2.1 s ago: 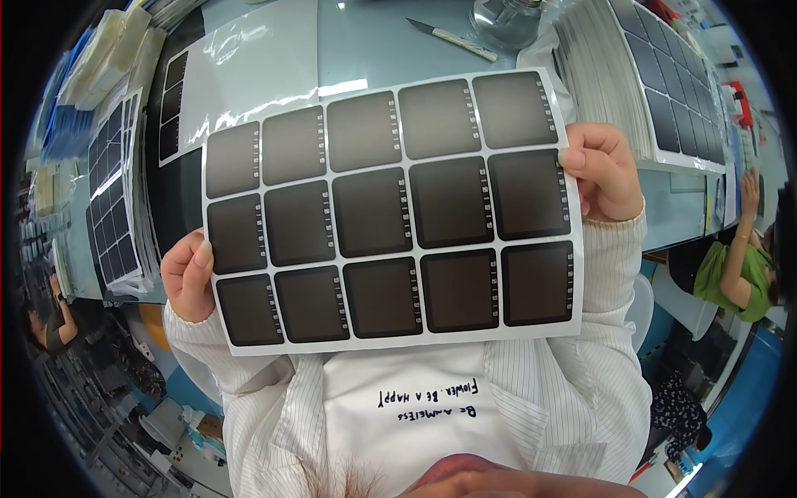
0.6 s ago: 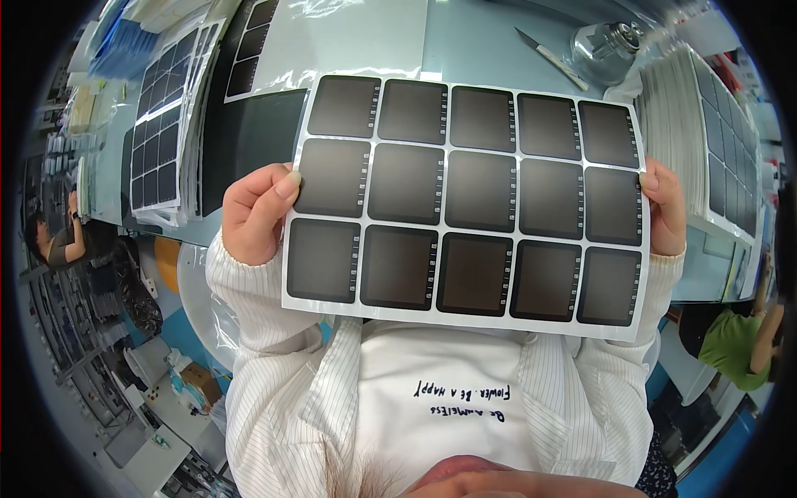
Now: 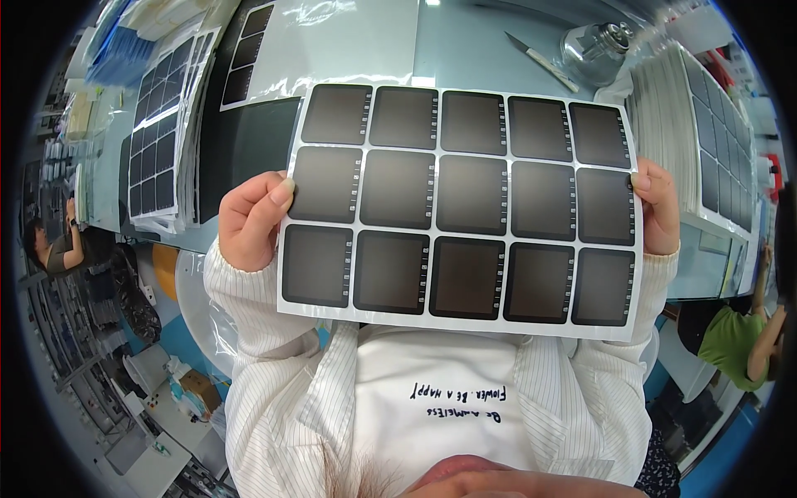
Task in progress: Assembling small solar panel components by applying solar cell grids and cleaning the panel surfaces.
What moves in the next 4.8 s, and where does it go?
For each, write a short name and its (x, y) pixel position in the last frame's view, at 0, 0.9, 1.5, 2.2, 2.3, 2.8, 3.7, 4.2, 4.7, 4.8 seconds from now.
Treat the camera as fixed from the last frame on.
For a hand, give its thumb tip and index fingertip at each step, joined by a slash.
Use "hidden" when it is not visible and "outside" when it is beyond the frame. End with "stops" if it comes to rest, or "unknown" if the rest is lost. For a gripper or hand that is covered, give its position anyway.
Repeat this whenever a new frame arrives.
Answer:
white sheet with grid of dark cells: (472, 195) (480, 153) (594, 135) (705, 161) (716, 155) (720, 145) stops
left hand: (279, 190)/(284, 220) (233, 203)/(232, 212) (216, 175)/(216, 181) (641, 120)/(597, 120) (678, 114)/(640, 114) (695, 114)/(671, 117) (537, 152)/(553, 118) (542, 156)/(554, 118) stops
right hand: (635, 173)/(634, 197) (678, 198)/(670, 205) (744, 230)/(736, 210) (773, 201)/(766, 193) (775, 188)/(767, 181) (759, 160)/(752, 162) (778, 220)/(771, 210) (593, 170)/(598, 142) (567, 146)/(566, 115) (566, 147)/(563, 117)

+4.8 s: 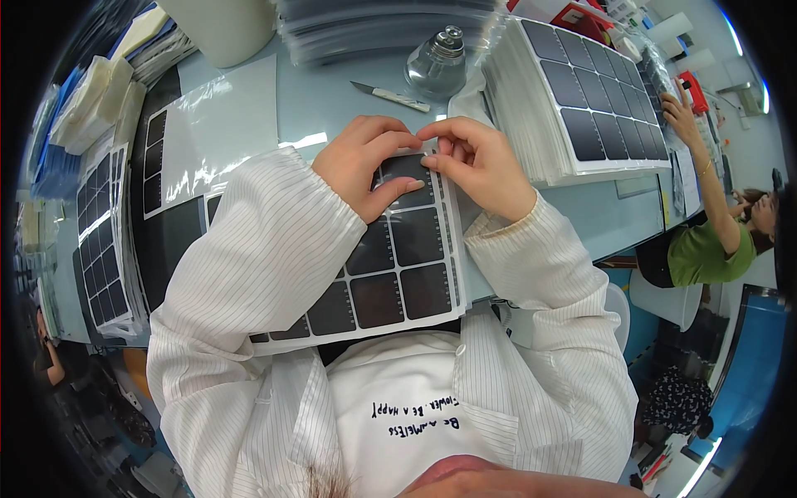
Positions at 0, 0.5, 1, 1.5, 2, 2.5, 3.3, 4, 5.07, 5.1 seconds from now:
white sheet with grid of dark cells: (346, 264) (346, 264) (346, 264) (348, 260) (328, 249) (338, 249) (340, 252) (347, 270) hidden hidden
clear protective film: (346, 264) (346, 264) (346, 264) (348, 261) (287, 279) (217, 395) hidden hidden hidden hidden
white wiping cloth: (468, 100) (468, 100) (468, 100) (468, 100) (468, 100) (468, 100) (468, 100) (468, 100) (454, 115) (454, 114)
dark square cell: hidden hidden hidden hidden (366, 182) (379, 177) (380, 183) (374, 199) hidden hidden
left hand: (411, 184)/(414, 147) (411, 186)/(417, 143) (411, 183)/(418, 156) (411, 182)/(416, 172) (236, 347)/(238, 348) (179, 419)/(188, 428) (199, 324)/(197, 328) (217, 254)/(210, 268) unknown
right hand: (435, 165)/(424, 138) (443, 165)/(434, 133) (435, 169)/(424, 141) (434, 145)/(430, 149) (439, 140)/(434, 146) (445, 136)/(438, 142) (458, 170)/(459, 176) (456, 174)/(468, 179) (476, 98)/(462, 97) (477, 96)/(463, 96)

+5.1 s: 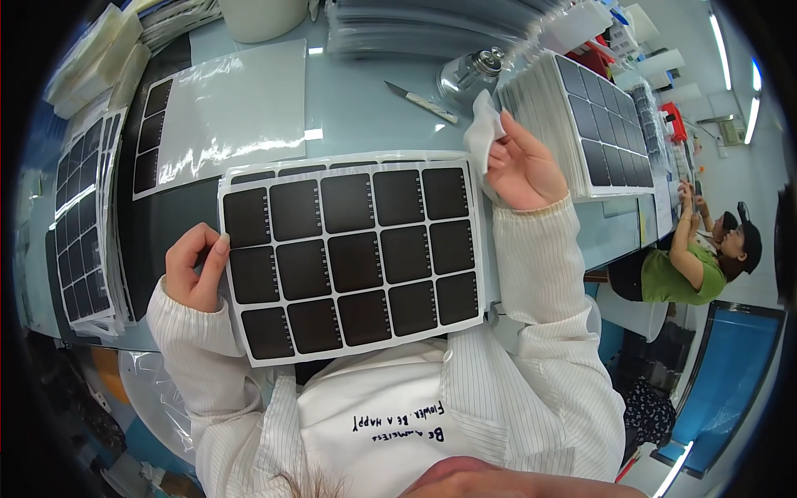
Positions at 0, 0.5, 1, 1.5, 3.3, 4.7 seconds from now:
white sheet with grid of dark cells: hidden (356, 261) (358, 261) (361, 261) (335, 282) (355, 251)
white wiping cloth: (483, 131) (498, 121) (514, 66) (509, 76) (265, 212) (496, 110)
right hand: (509, 118)/(495, 115) (545, 91)/(524, 72) (515, 76)/(512, 70) (518, 87)/(510, 61) (284, 227)/(286, 221) (499, 128)/(500, 103)

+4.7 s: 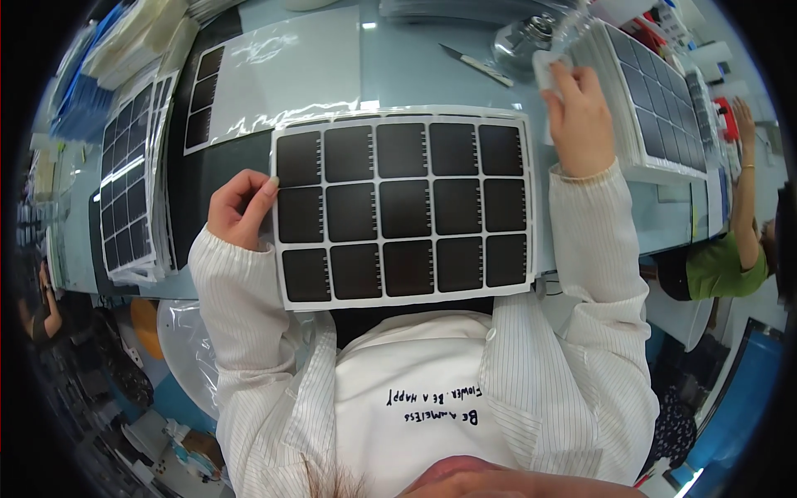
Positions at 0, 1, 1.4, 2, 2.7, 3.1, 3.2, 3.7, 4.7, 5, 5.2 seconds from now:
white sheet with grid of dark cells: (405, 208) (392, 212) (391, 216) (411, 203) (415, 197) (418, 197) (417, 197) (431, 192) (437, 204) (430, 201) (422, 207)
white wiping cloth: (545, 75) (536, 93) stops
dark square cell: (452, 149) (439, 152) (439, 161) (458, 146) (462, 140) (466, 143) (465, 142) (475, 134) (467, 139) (398, 117) (204, 239)
left hand: (273, 188)/(272, 199) (255, 190)/(252, 205) (256, 191)/(249, 210) (268, 183)/(254, 206) (266, 178)/(251, 202) (265, 182)/(254, 201) (265, 184)/(251, 201) (391, 167)/(391, 117) (469, 180)/(480, 109) (414, 152)/(408, 72) (192, 191)/(147, 153)
right hand: (550, 92)/(549, 66) (523, 130)/(524, 119) (505, 150)/(515, 117) (524, 138)/(530, 120) (537, 139)/(539, 105) (546, 140)/(543, 105) (546, 137)/(542, 99) (527, 185)/(504, 112) (530, 191)/(494, 130) (524, 181)/(498, 123) (522, 177)/(498, 130)

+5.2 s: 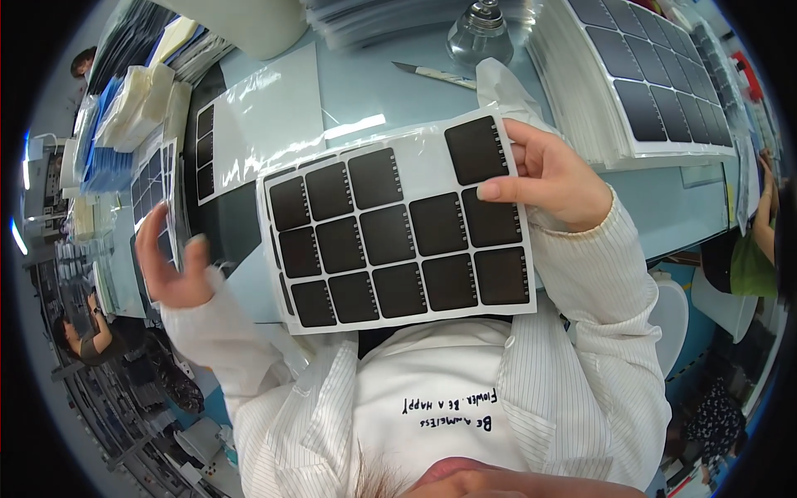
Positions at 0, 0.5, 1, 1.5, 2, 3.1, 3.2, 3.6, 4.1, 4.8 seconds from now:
white sheet with grid of dark cells: (387, 234) (412, 215) (409, 220) (403, 232) (379, 235) (367, 244) (363, 248) (365, 239) (376, 225) (389, 225)
dark square cell: (214, 271) (225, 322) hidden hidden hidden hidden hidden hidden hidden hidden
left hand: (200, 237)/(162, 211) (221, 312)/(217, 316) (224, 278)/(215, 274) (364, 337)/(367, 333) (268, 260)/(267, 272) (244, 289)/(241, 300) (237, 293)/(236, 304) (229, 274)/(231, 289) (237, 253)/(240, 267) (251, 251)/(253, 268)
right hand: (489, 193)/(468, 141) (497, 157)/(484, 133) (500, 166)/(489, 138) (514, 175)/(498, 173) (511, 206)/(517, 219) (507, 216)/(521, 229) (504, 214)/(519, 228) (506, 183)/(519, 209) (522, 166)/(537, 191) (535, 162)/(543, 185)

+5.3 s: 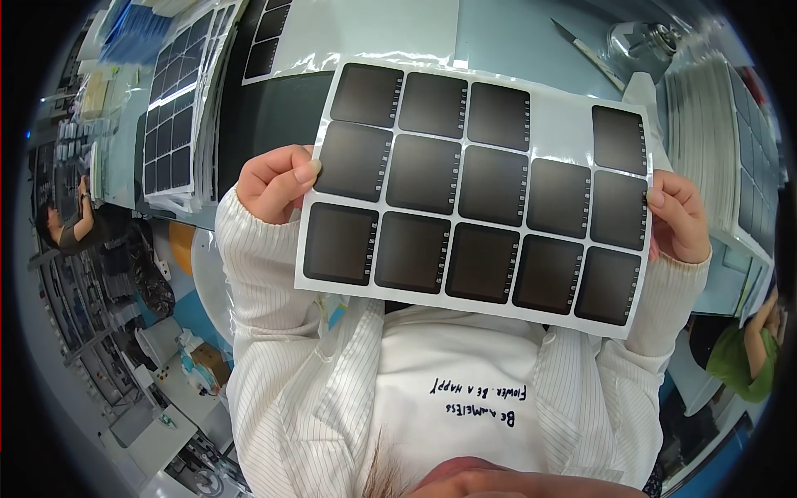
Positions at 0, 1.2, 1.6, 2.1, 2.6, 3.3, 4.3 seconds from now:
white sheet with grid of dark cells: (493, 186) (510, 194) (510, 194) (510, 194) (510, 194) (486, 191) (483, 198)
dark square cell: (260, 59) (260, 59) (260, 59) (267, 53) outside (578, 130) (567, 138)
left hand: (309, 170)/(304, 192) (361, 45)/(368, 25) (369, 63)/(381, 42) (374, 64)/(387, 50) (354, 50)/(364, 30) (343, 85)/(323, 99) (350, 103)/(329, 113)
right hand: (655, 191)/(649, 212) (334, 31)/(329, 11) (298, 62)/(284, 35) (295, 58)/(289, 42) outside (597, 174)/(607, 160) (586, 181)/(593, 171)

